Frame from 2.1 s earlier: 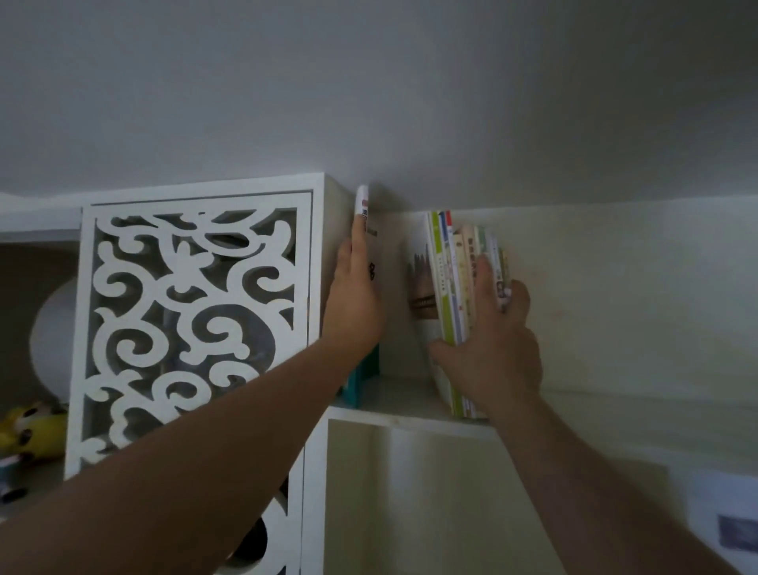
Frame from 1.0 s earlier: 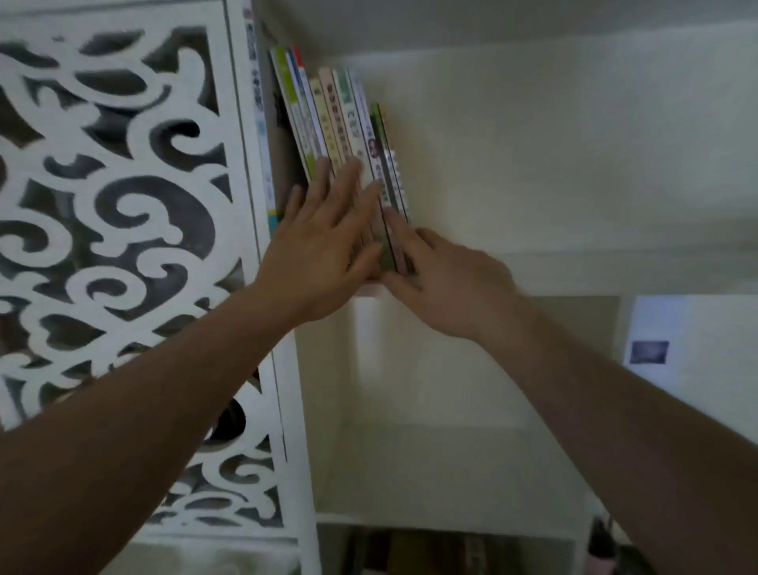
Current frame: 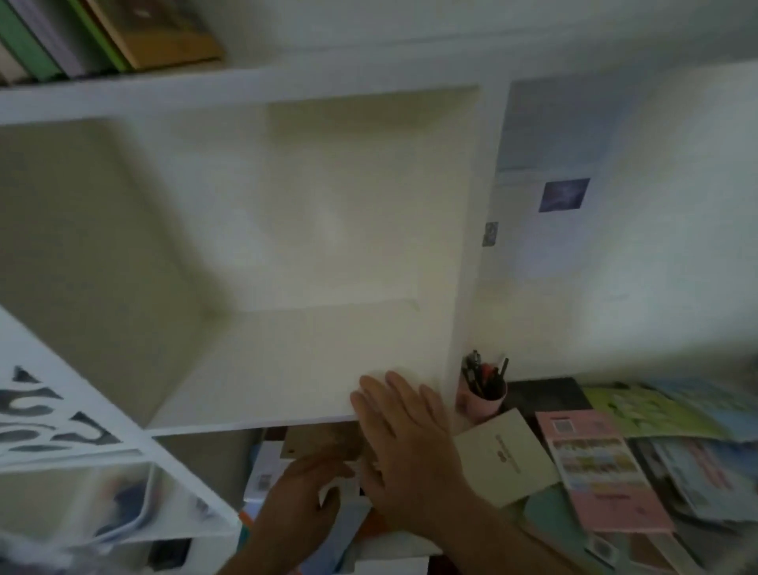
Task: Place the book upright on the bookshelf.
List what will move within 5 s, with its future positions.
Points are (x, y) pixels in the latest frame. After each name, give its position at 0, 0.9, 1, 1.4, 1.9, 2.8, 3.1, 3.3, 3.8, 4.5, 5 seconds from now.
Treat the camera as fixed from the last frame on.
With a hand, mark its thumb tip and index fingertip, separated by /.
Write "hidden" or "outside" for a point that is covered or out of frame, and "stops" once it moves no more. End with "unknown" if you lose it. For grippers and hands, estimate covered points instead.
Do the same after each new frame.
tan book with a face on the cover: (320, 441) (339, 442) (335, 451) (320, 522) (319, 516) (353, 541) (309, 325) outside outside outside outside
left hand: (337, 490)/(354, 465) (321, 495)/(330, 469) (324, 492)/(330, 474) (271, 485)/(297, 502) (285, 542)/(288, 515) outside/(344, 531) (185, 518)/(257, 375) unknown
right hand: (366, 463)/(360, 401) (377, 512)/(367, 495) (367, 489)/(383, 463) (325, 501)/(330, 501) (328, 539)/(335, 501) (401, 542)/(387, 458) (389, 339)/(360, 216) unknown

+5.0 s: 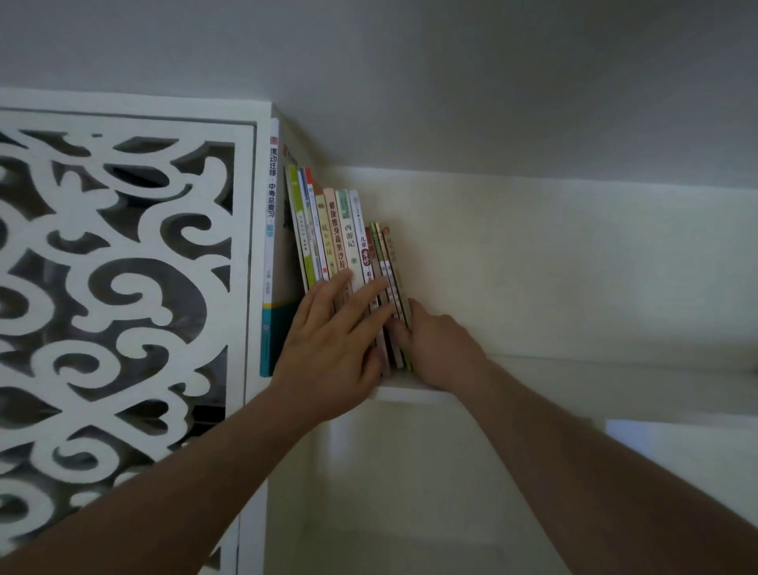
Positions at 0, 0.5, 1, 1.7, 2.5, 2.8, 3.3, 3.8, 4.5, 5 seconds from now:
white book with a red deer: (361, 261) (361, 261) (380, 287) (473, 186) (401, 298) (397, 279) hidden hidden hidden hidden
left hand: (376, 348)/(383, 306) (385, 245)/(367, 221) (396, 255)/(373, 220) (427, 33)/(392, 18) (395, 285)/(380, 222) (404, 318)/(426, 283) outside outside outside outside
right hand: (388, 313)/(397, 315) (390, 307)/(390, 319) (385, 304)/(381, 294) (364, 337)/(375, 291) (387, 345)/(385, 293) (400, 331)/(410, 331) outside outside outside outside

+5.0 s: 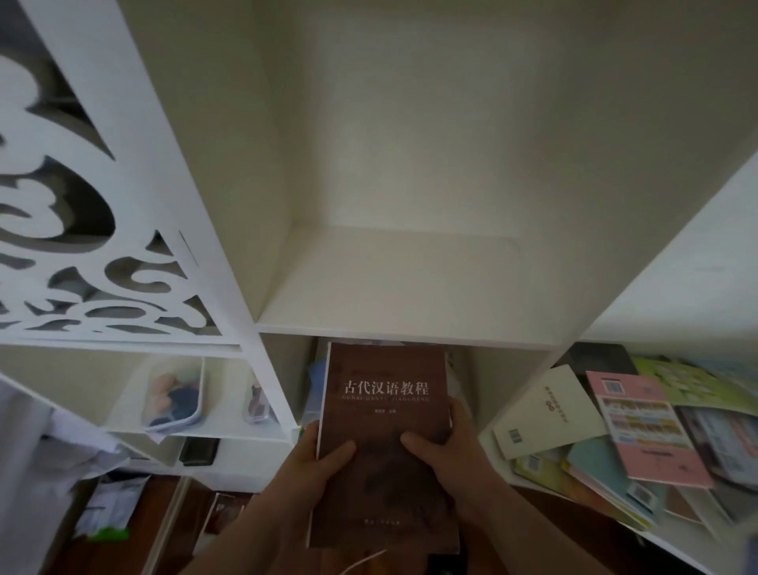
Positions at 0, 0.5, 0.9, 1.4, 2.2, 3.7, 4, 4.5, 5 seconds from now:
dark brown Chinese textbook: (384, 446) (413, 526) outside hidden hidden hidden outside stops
magazine with a woman's portrait: (388, 438) (388, 438) (388, 438) (388, 438) (388, 438) (388, 438) (388, 438) (393, 416) (407, 397)
left hand: (362, 439)/(345, 418) (386, 536)/(371, 472) outside/(421, 461) unknown
right hand: (397, 437)/(426, 397) (420, 505)/(456, 436) (531, 507)/(576, 412) unknown

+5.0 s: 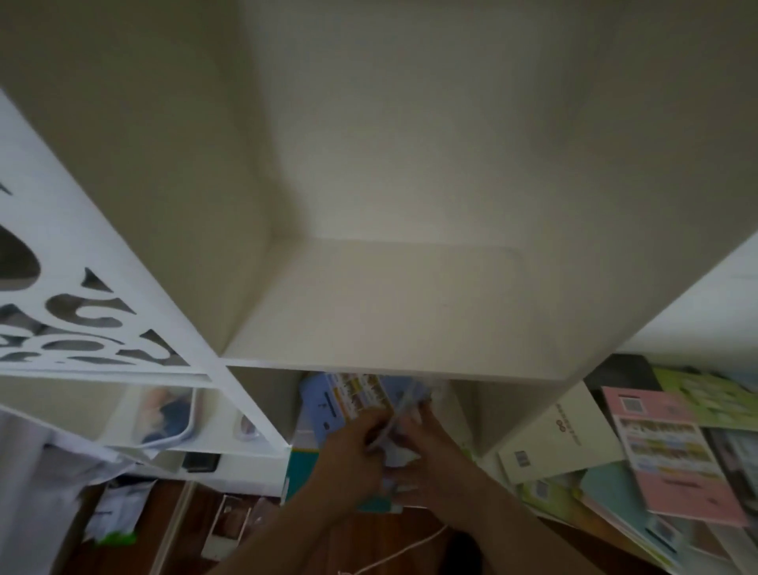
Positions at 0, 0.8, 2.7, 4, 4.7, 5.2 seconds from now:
magazine with a woman's portrait: (397, 427) (430, 480) (315, 213) hidden outside outside
left hand: (389, 447)/(401, 425) (329, 460)/(341, 448) unknown
right hand: (390, 415)/(396, 404) (451, 505)/(448, 479) (338, 355)/(396, 233) unknown

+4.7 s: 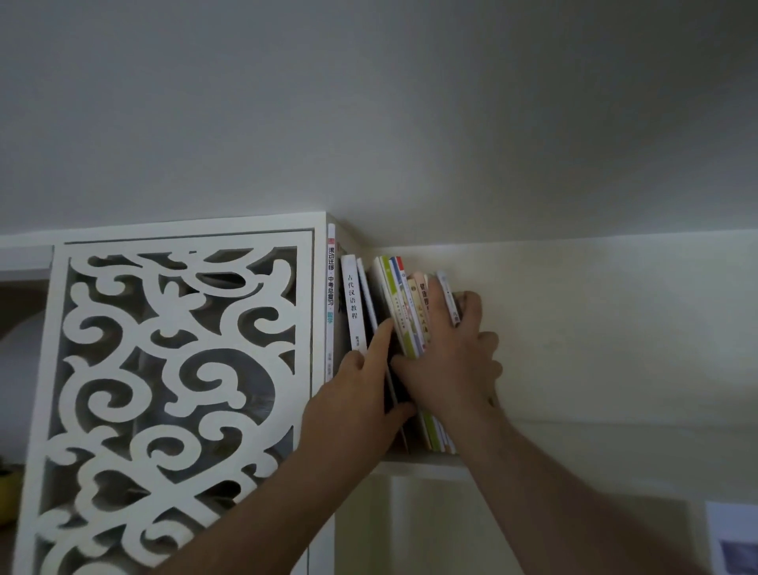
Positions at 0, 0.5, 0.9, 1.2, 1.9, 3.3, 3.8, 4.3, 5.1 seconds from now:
magazine with a woman's portrait: (379, 344) (380, 359) stops
blue illustrated storybook: outside outside outside outside outside (550, 465) (512, 362) (488, 376) hidden
left hand: (411, 393)/(387, 310) (387, 411)/(368, 359) outside outside outside (568, 510)/(577, 463) (541, 362)/(523, 337) outside outside
right hand: (392, 354)/(439, 279) (391, 377)/(437, 297) outside outside outside outside/(705, 469) (492, 423)/(495, 355) (505, 397)/(499, 372) outside

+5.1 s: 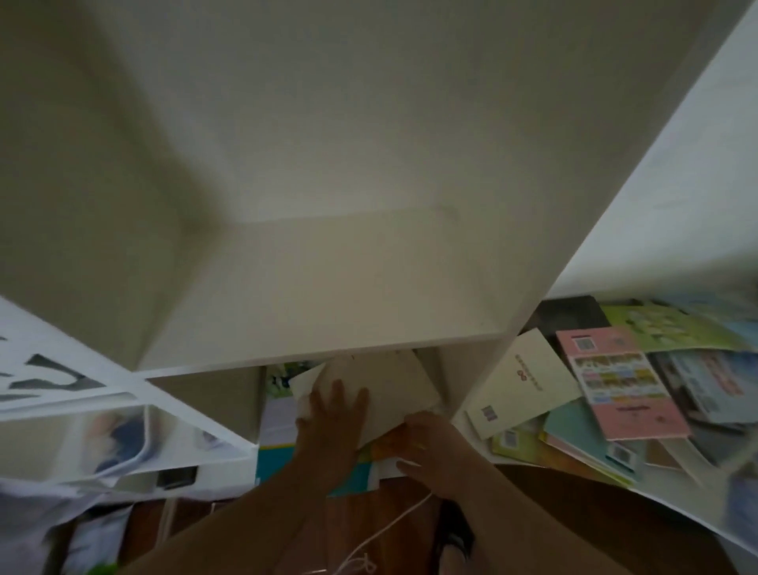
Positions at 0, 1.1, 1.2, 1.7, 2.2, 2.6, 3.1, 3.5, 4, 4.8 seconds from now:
cream textbook with a red stripe: (370, 397) (334, 470) (337, 487) (374, 403) hidden hidden hidden hidden hidden hidden
left hand: (360, 445)/(361, 383) (302, 541)/(317, 467) (316, 552)/(331, 478) (261, 572)/(293, 420) unknown
right hand: (395, 453)/(399, 426) (359, 512)/(366, 442) (366, 530)/(373, 447) (449, 519)/(473, 434) unknown

